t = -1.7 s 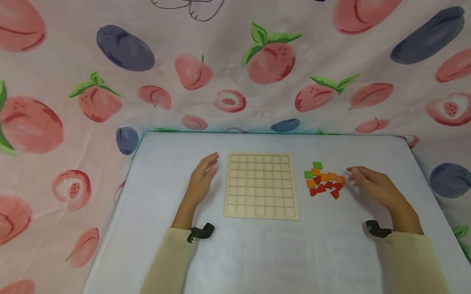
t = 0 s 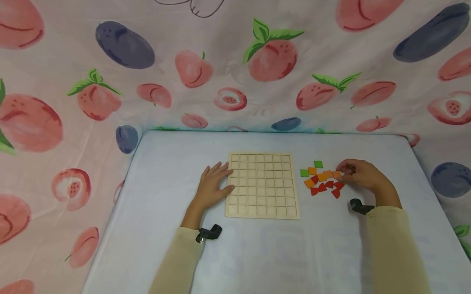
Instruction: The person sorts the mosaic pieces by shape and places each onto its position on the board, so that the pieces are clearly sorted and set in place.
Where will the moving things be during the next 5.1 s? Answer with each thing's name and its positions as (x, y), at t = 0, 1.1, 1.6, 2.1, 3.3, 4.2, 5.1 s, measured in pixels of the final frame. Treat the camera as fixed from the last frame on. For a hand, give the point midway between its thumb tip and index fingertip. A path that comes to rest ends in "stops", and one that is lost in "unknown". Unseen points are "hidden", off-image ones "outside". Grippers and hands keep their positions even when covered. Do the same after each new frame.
orange square tile: (336, 174) (329, 164) (295, 164) (268, 166) (238, 170) (236, 174) (236, 174)
right hand: (337, 175) (330, 161) (296, 161) (270, 164) (240, 167) stops

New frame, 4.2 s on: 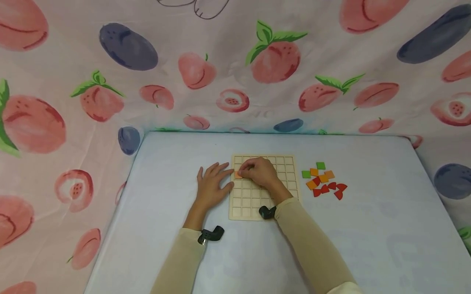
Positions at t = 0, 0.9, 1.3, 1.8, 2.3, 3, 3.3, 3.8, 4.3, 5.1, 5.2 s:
green square tile: (306, 174) (306, 174) (306, 174) (306, 174) (306, 174) (306, 173) (306, 174) (305, 174) (295, 171) (274, 170) (272, 170)
right hand: (240, 171) (240, 171) (241, 172) (259, 168) (295, 166) (306, 173) (306, 174) (306, 173) (295, 169) (275, 169) (272, 169)

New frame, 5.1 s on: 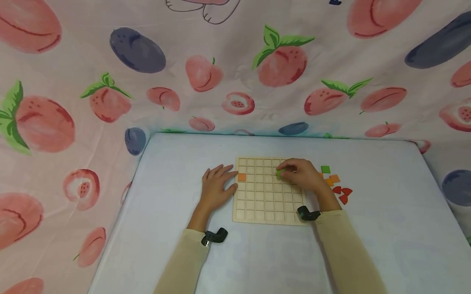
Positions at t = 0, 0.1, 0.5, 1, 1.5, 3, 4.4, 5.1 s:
green square tile: (279, 173) (277, 173) (264, 176) (252, 177) stops
right hand: (279, 172) (277, 172) (265, 175) (254, 175) (251, 173) (252, 176) (300, 165) (324, 166)

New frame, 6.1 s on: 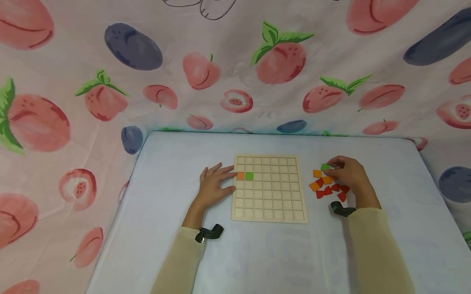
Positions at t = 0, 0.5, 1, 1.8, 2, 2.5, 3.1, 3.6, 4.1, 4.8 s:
green square tile: (325, 167) (324, 166) (312, 163) (279, 170) (274, 170) (259, 173) stops
right hand: (327, 167) (327, 165) (316, 161) (283, 167) (277, 168) (262, 170) (260, 173) stops

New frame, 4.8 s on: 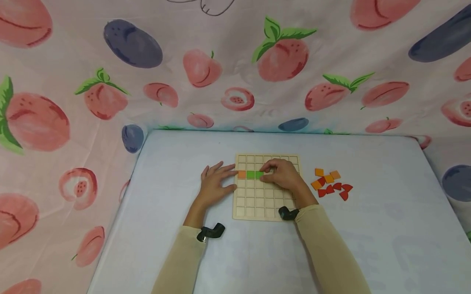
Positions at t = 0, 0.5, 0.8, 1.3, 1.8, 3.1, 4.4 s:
orange square tile: (336, 175) (336, 175) (336, 175) hidden hidden (335, 173) (286, 170)
right hand: (262, 175) (262, 175) (267, 173) (299, 170) (326, 173) (334, 172) (288, 167)

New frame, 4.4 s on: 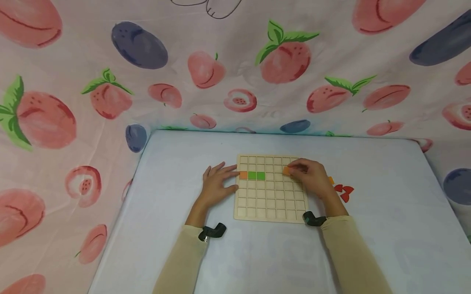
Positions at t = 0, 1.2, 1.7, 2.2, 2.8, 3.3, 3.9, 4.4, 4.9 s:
orange square tile: (287, 171) (270, 174) stops
right hand: (289, 168) (272, 171) (273, 171) (272, 173) (271, 174) (271, 177) (274, 175) (311, 171) (322, 174)

